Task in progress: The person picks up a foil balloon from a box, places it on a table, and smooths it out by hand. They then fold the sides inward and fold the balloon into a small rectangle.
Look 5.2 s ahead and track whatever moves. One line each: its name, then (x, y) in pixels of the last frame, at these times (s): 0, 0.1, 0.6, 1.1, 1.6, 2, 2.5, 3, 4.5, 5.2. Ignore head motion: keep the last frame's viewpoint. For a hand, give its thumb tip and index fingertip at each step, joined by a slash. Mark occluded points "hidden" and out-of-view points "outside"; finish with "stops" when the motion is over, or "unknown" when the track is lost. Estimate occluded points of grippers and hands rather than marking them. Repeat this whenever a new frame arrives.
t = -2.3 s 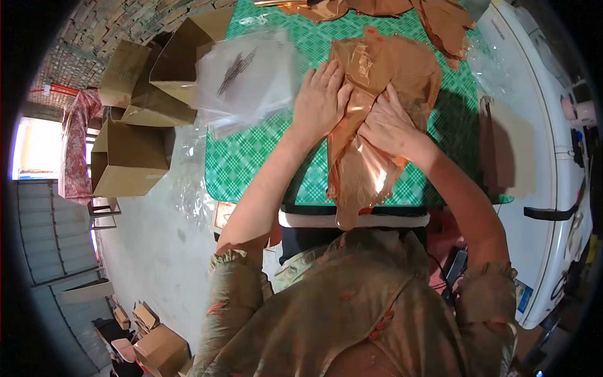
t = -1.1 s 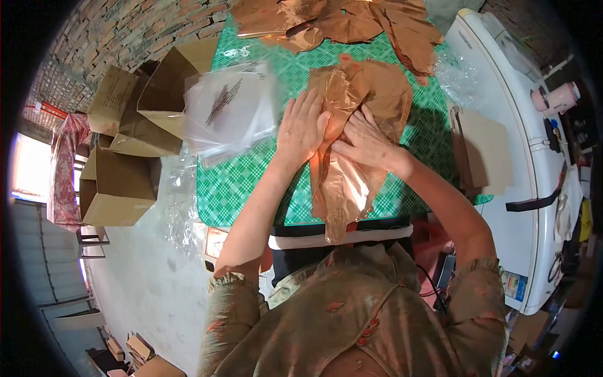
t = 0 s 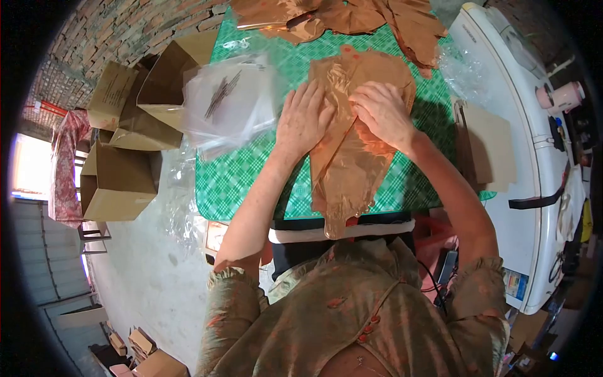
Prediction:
left hand: (332, 108)/(321, 84) (333, 109)/(321, 84) (337, 118)/(332, 88) (327, 177)/(333, 144) (325, 181)/(334, 144) (351, 136)/(345, 102) (352, 139)/(345, 105) (351, 138)/(346, 106) (350, 138)/(342, 108) (343, 141)/(333, 107)
right hand: (357, 108)/(354, 98) (356, 108)/(355, 100) (352, 111)/(353, 99) (352, 111)/(352, 99) (353, 111)/(355, 100) (352, 113)/(354, 102) (334, 98)/(327, 76) (401, 67)/(409, 59) (396, 114)/(390, 100) (369, 126)/(368, 99)

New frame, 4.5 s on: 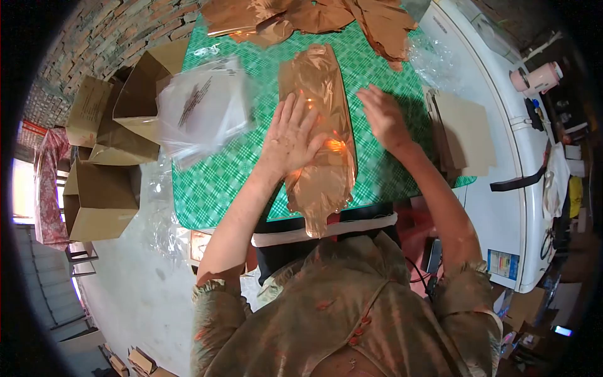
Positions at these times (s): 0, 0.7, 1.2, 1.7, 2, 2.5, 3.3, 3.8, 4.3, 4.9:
left hand: (322, 135)/(312, 106) (316, 139)/(303, 106) (309, 135)/(301, 108) (311, 130)/(305, 106) (311, 130)/(305, 105) (311, 134)/(305, 107) (312, 130)/(305, 105) (314, 128)/(307, 95) (338, 146)/(327, 103) (341, 149)/(326, 105)
right hand: (367, 108)/(361, 95) (340, 122)/(338, 95) (331, 131)/(336, 96) (329, 134)/(330, 103) (329, 135)/(327, 105) (324, 108)/(331, 79) (320, 114)/(319, 87) (319, 116)/(317, 94) (324, 119)/(318, 96) (324, 115)/(317, 89)

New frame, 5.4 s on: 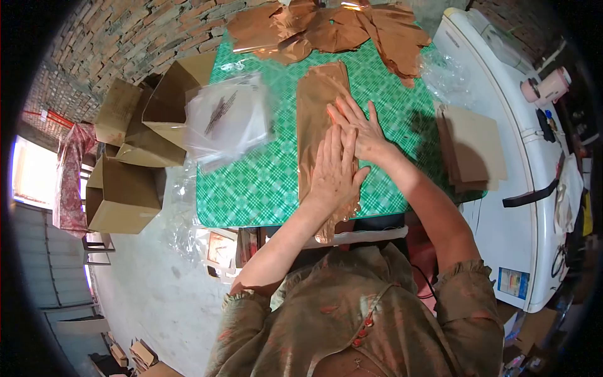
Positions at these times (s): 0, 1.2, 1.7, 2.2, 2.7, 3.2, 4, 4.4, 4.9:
left hand: (366, 168)/(351, 128) (337, 112)/(337, 92) (340, 121)/(339, 99) stops
right hand: (335, 135)/(332, 105) (339, 123)/(339, 100) (348, 110)/(347, 89) (346, 90)/(344, 73) (347, 91)/(344, 76) (360, 166)/(356, 159) (353, 129)/(352, 125) (344, 78)/(343, 74) (346, 98)/(343, 88)

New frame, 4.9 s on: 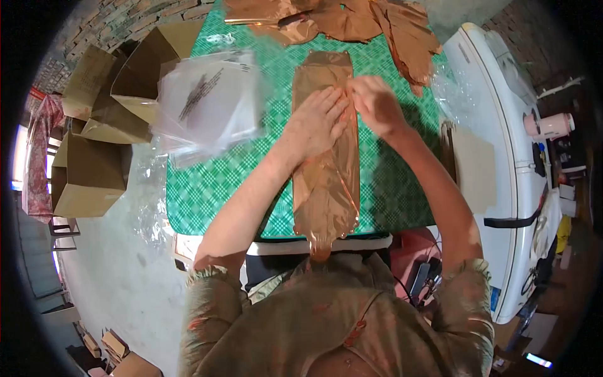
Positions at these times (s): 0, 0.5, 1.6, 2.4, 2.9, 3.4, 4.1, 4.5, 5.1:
copper foil balloon: (325, 148) (327, 153) (328, 157) (328, 150) (331, 160) (335, 205) (338, 203) (343, 201) (347, 143)
left hand: (344, 123)/(345, 97) (344, 122)/(346, 98) (342, 122)/(345, 97) (346, 124)/(346, 98) (347, 135)/(350, 108) (350, 177)/(357, 147) (328, 198)/(341, 184) (320, 195)/(327, 185) (319, 180)/(320, 153)
right hand: (354, 97)/(353, 85) (366, 219)/(365, 204) (357, 215)/(358, 211) (364, 181)/(353, 158) (356, 182)/(351, 173) (358, 231)/(348, 216) (356, 233)/(339, 217) (360, 229)/(342, 207) (360, 143)/(344, 144)

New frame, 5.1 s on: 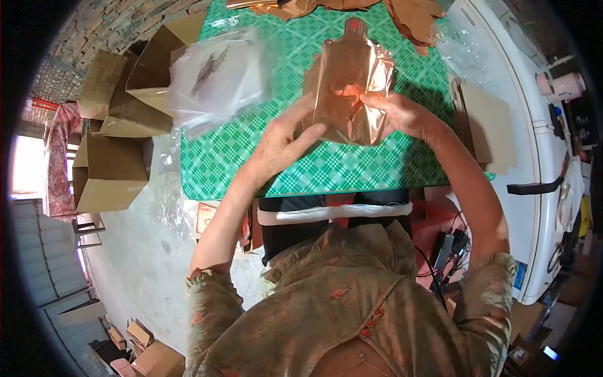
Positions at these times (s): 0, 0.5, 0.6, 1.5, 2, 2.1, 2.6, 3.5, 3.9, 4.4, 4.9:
copper foil balloon: (350, 94) (342, 94) (341, 93) (340, 94) (339, 95) (339, 94) (338, 98) (333, 100) (335, 100) (338, 98) (340, 95)
left hand: (323, 129)/(323, 106) (313, 145)/(307, 137) (312, 143)/(306, 137) (309, 130)/(304, 135) (310, 130)/(301, 132) (310, 133)/(301, 131) (307, 141)/(299, 134) (304, 139)/(297, 139) (306, 136)/(298, 138) (325, 133)/(313, 100) (345, 144)/(346, 104)
right hand: (363, 94)/(349, 100) (356, 91)/(346, 104) (355, 90)/(347, 107) (365, 91)/(373, 86) (377, 134)/(382, 132) (374, 135)/(378, 132) (369, 141)/(375, 142) stops

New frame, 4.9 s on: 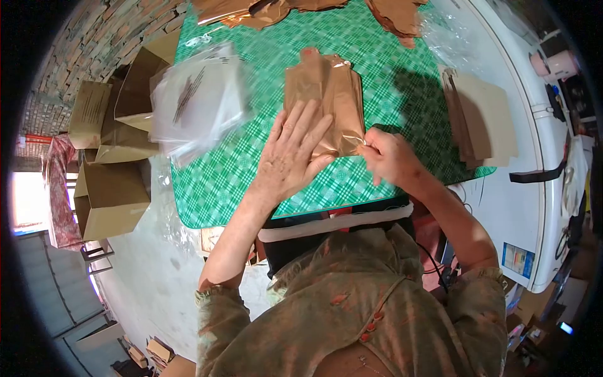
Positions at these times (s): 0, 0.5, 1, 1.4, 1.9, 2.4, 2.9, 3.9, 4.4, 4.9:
left hand: (334, 159)/(329, 115) (333, 161)/(331, 119) (338, 134)/(336, 91) (337, 131)/(334, 91) (334, 128)/(335, 92) (336, 128)/(337, 93) (336, 132)/(336, 96) (336, 130)/(335, 97) (334, 127)/(337, 98) (335, 109)/(340, 88)
right hand: (360, 148)/(369, 154) (355, 105)/(361, 111) (359, 102)/(360, 105) (367, 121)/(360, 104) (358, 130)/(345, 114) (372, 126)/(362, 106) (362, 134)/(356, 110) (355, 136)/(346, 116) (355, 140)/(348, 124) (360, 142)/(353, 129)

